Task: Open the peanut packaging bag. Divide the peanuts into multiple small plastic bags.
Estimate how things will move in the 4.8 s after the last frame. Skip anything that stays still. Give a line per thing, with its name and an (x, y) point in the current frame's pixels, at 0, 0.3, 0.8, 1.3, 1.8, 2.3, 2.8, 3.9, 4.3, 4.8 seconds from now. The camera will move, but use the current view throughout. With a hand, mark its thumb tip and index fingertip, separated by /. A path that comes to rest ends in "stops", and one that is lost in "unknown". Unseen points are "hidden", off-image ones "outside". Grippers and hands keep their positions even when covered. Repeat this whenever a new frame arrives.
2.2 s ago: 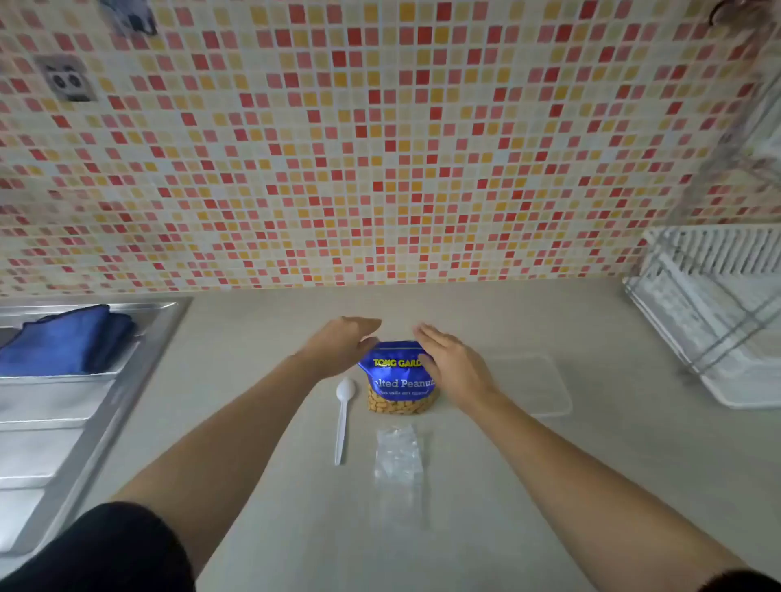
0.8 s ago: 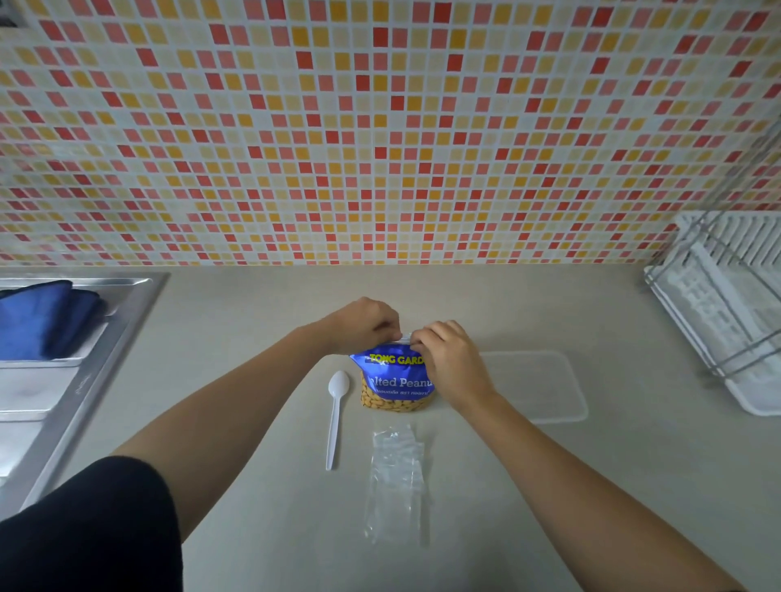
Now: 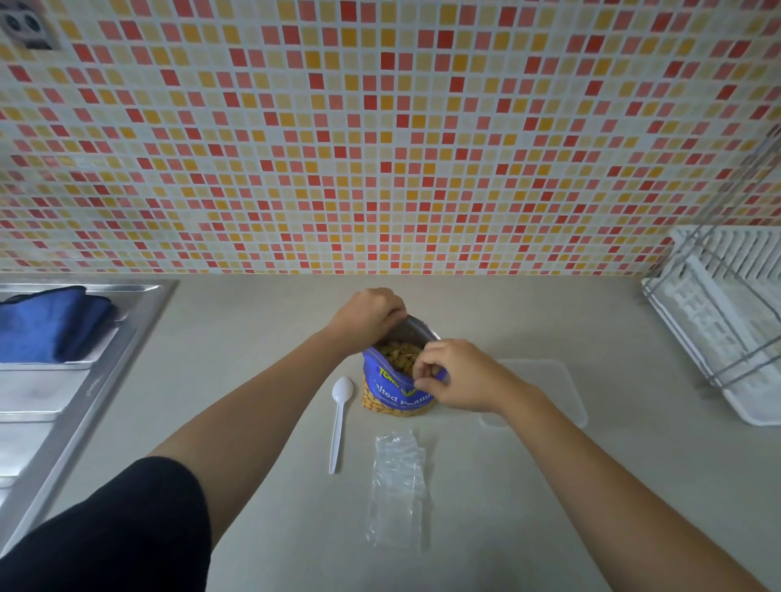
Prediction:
white plastic spoon: (339, 420) (339, 420) (339, 420) (341, 414) (319, 349) (382, 325) (386, 328) (387, 319) stops
small clear plastic bag: hidden hidden hidden hidden hidden hidden hidden (401, 454) (411, 344) (419, 345)
left hand: (403, 309)/(399, 311) (387, 332)/(392, 327) (389, 349)/(390, 323) (342, 435)/(333, 431) (316, 381)/(318, 387) (377, 293)/(371, 301) (382, 291)/(364, 268) (392, 431)/(390, 435) (378, 330)/(383, 334) (380, 335)/(392, 325)
right hand: (415, 380)/(415, 380) (434, 349)/(425, 338) (434, 357)/(431, 328) (434, 353)/(430, 330) (432, 354)/(432, 328) (431, 354)/(435, 326) (432, 351)/(435, 324) (438, 340)/(437, 325) (426, 344)/(442, 317) (427, 342)/(444, 308)

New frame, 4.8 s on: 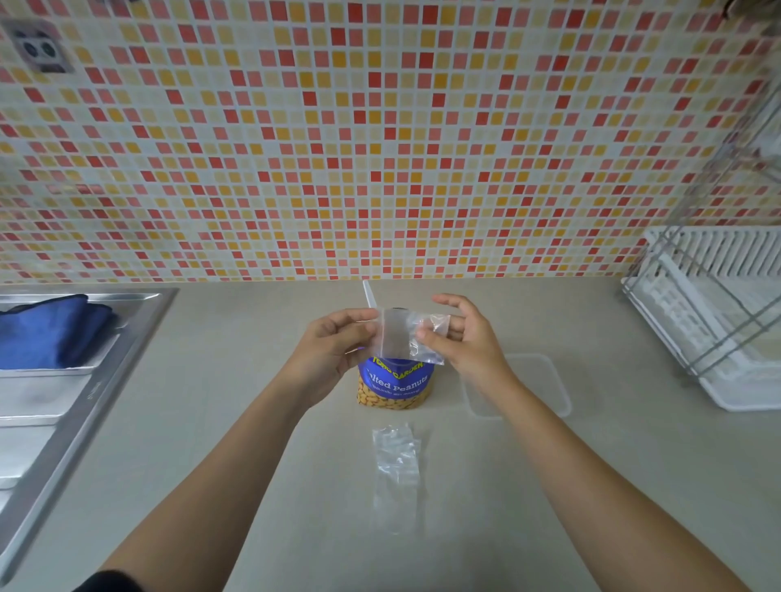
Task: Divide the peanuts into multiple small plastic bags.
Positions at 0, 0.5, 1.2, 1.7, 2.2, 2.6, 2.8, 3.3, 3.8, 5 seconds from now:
white plastic spoon: (370, 297) (370, 297) (370, 297) (370, 297) (393, 316) (387, 325) (382, 330) (376, 330) (360, 299) (386, 327)
small clear plastic bag: (409, 334) (402, 337) (411, 336) (444, 321) (440, 336) (447, 341) (446, 344) (450, 343) (433, 331) (450, 334)
left hand: (372, 326)/(383, 317) (366, 322)/(352, 285) (389, 329)/(372, 281) (369, 277)/(351, 281) (365, 299)/(367, 308) (357, 321)/(365, 327) (355, 322)/(366, 327) (342, 320)/(351, 323) (318, 290)/(324, 287) (357, 310)/(369, 315)
right hand: (416, 332)/(431, 300) (430, 333)/(447, 292) (391, 359)/(399, 313) (420, 331)/(434, 298) (422, 352)/(428, 324) (423, 354)/(435, 328) (420, 356)/(433, 329) (430, 352)/(439, 331) (413, 344)/(426, 310) (424, 335)/(436, 319)

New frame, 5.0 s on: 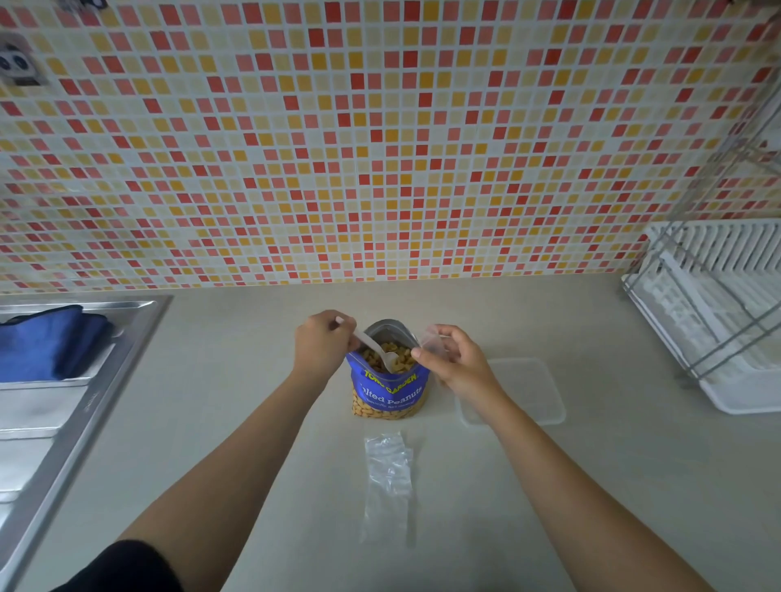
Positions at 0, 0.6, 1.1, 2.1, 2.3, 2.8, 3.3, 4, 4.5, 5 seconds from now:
white plastic spoon: (370, 343) (368, 341) (352, 338) (356, 340) (344, 330) (372, 298) (354, 349) stops
small clear plastic bag: (437, 347) (443, 345) (422, 346) (442, 342) (426, 347) (404, 328) (445, 379) (568, 477) (585, 496) (558, 503)
left hand: (344, 322)/(356, 327) (332, 325)/(341, 330) (316, 313)/(326, 317) (317, 325)/(327, 329) (301, 313)/(310, 315) (355, 274)/(355, 280) (339, 336)/(315, 321) (528, 484)/(533, 481) (540, 495)/(535, 486) (397, 477)/(394, 466)
right hand: (410, 350)/(423, 330) (418, 349)/(436, 328) (405, 358)/(421, 330) (416, 347)/(433, 323) (405, 360)/(421, 327) (382, 335)/(405, 304) (419, 344)/(450, 332) (554, 474)/(551, 461) (570, 491)/(573, 483) (454, 478)/(445, 464)

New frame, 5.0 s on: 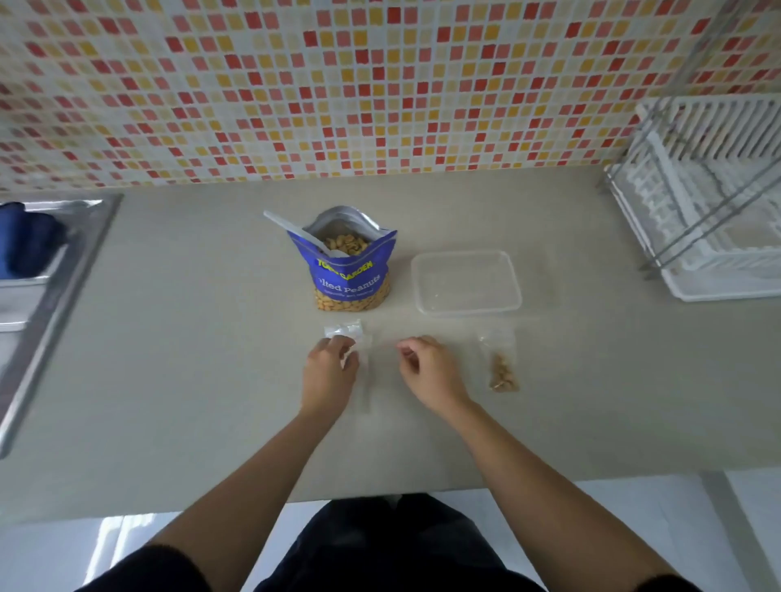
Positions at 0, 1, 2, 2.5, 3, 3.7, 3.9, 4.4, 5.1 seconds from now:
white plastic spoon: (306, 236) (306, 236) (306, 236) (306, 236) (306, 236) (306, 236) (306, 236) (306, 236) (314, 219)
small clear plastic bag: (349, 345) (333, 364) (354, 288) (356, 267) (354, 265) (341, 244) (343, 240) (383, 222) (385, 227)
left hand: (352, 358)/(350, 349) (306, 367)/(307, 371) (319, 291)/(328, 277) (312, 261)/(323, 256) (307, 257)/(318, 249) (311, 233)/(290, 206) (315, 232)/(295, 203) (285, 210)/(266, 210) (296, 195)/(300, 207)
right hand: (405, 357)/(397, 346) (346, 373)/(352, 346) (372, 294)/(378, 281) (380, 263)/(387, 235) (386, 262)/(400, 232) (320, 278)/(331, 201) (320, 267)/(327, 207) (352, 236)/(374, 200) (363, 233)/(378, 214)

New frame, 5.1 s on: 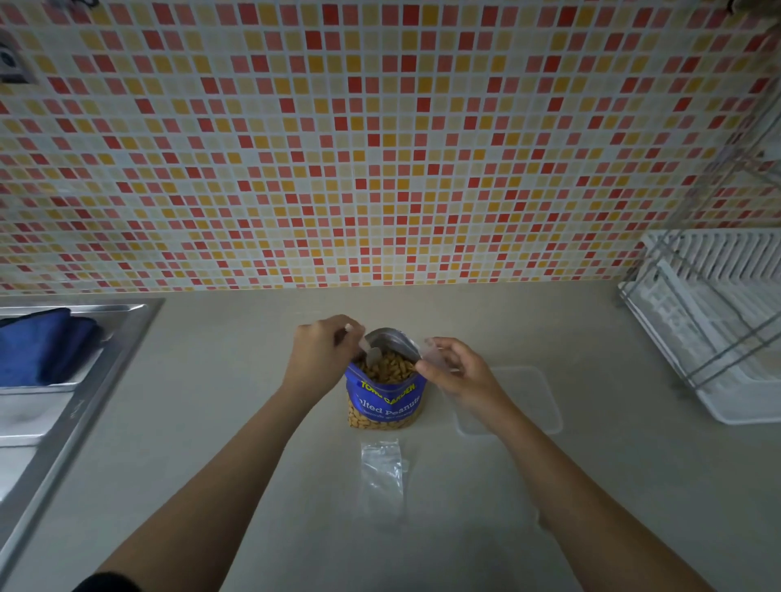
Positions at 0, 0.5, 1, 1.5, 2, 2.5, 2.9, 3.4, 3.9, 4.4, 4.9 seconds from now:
white plastic spoon: (365, 345) (368, 354) (363, 353) (334, 321) (364, 297) (360, 354) (359, 355) (367, 356) (337, 328) (365, 313) (346, 318)
small clear plastic bag: (434, 355) (436, 357) (447, 353) (416, 352) (395, 339) (425, 353) (425, 355) (433, 353) (415, 354) (401, 347) (425, 350)
left hand: (350, 323)/(351, 333) (350, 327)/(357, 344) (330, 330)/(339, 340) (295, 299)/(307, 306) (360, 268)/(360, 278) (358, 323)/(353, 334) (344, 326)/(347, 341) (335, 333)/(344, 343) (294, 306)/(306, 311) (358, 280)/(358, 292) (318, 287)/(324, 300)
right hand: (414, 362)/(426, 341) (417, 363)/(428, 341) (422, 355)/(436, 335) (397, 369)/(413, 330) (374, 346)/(393, 319) (401, 351)/(416, 331) (407, 350)/(421, 334) (413, 351)/(427, 327) (395, 367)/(411, 329) (380, 358)/(396, 326) (404, 349)/(428, 335)

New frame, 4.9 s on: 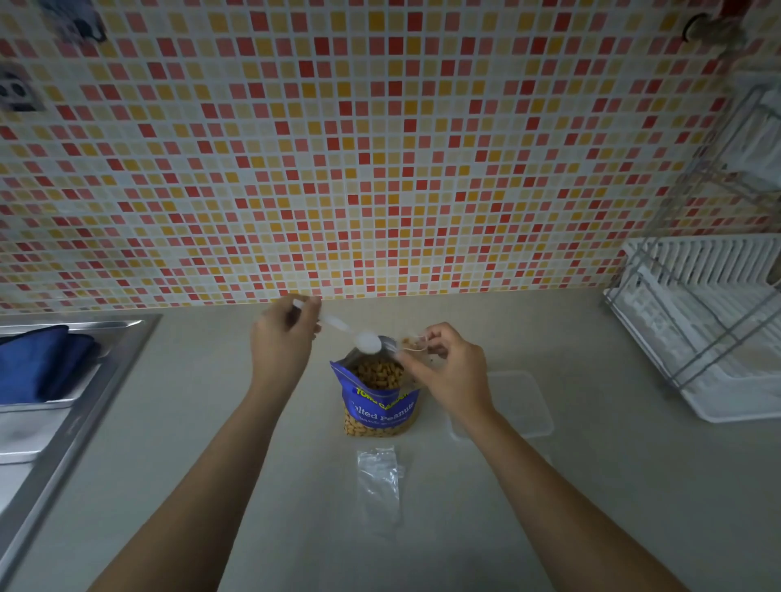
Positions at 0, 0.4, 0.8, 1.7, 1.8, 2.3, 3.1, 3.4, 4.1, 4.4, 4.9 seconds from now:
white plastic spoon: (340, 326) (363, 373) (343, 361) (343, 361) (343, 361) (343, 361) (343, 361) (343, 361) (343, 361) (343, 361) hidden
small clear plastic bag: hidden hidden hidden (545, 476) (554, 472) (562, 477) (560, 497) (560, 497) (560, 497) hidden hidden
small clear plastic bag: (416, 354) (441, 375) (466, 423) (506, 497) (522, 497) (522, 501) (523, 508) stops
small clear plastic bag: hidden hidden hidden (382, 491) (382, 491) (382, 491) (382, 484) (381, 491) (401, 407) (397, 385) (398, 364)
left hand: (313, 297)/(319, 309) (359, 355)/(354, 336) (456, 442)/(460, 439) (505, 527)/(493, 506) (516, 534)/(503, 517) (489, 509)/(471, 476) (375, 506)/(376, 491) (368, 483)/(367, 473) (352, 418)/(362, 404) (364, 390)/(354, 368) (352, 357)/(362, 350)
right hand: (396, 354)/(419, 341) (426, 354)/(451, 354) (491, 389)/(498, 389) (550, 513)/(542, 480) (560, 512)/(548, 473) (517, 497)/(516, 461) (408, 529)/(423, 489) (417, 502)/(419, 473) (416, 400)/(424, 392) (430, 377)/(439, 351) (421, 353)/(437, 320)

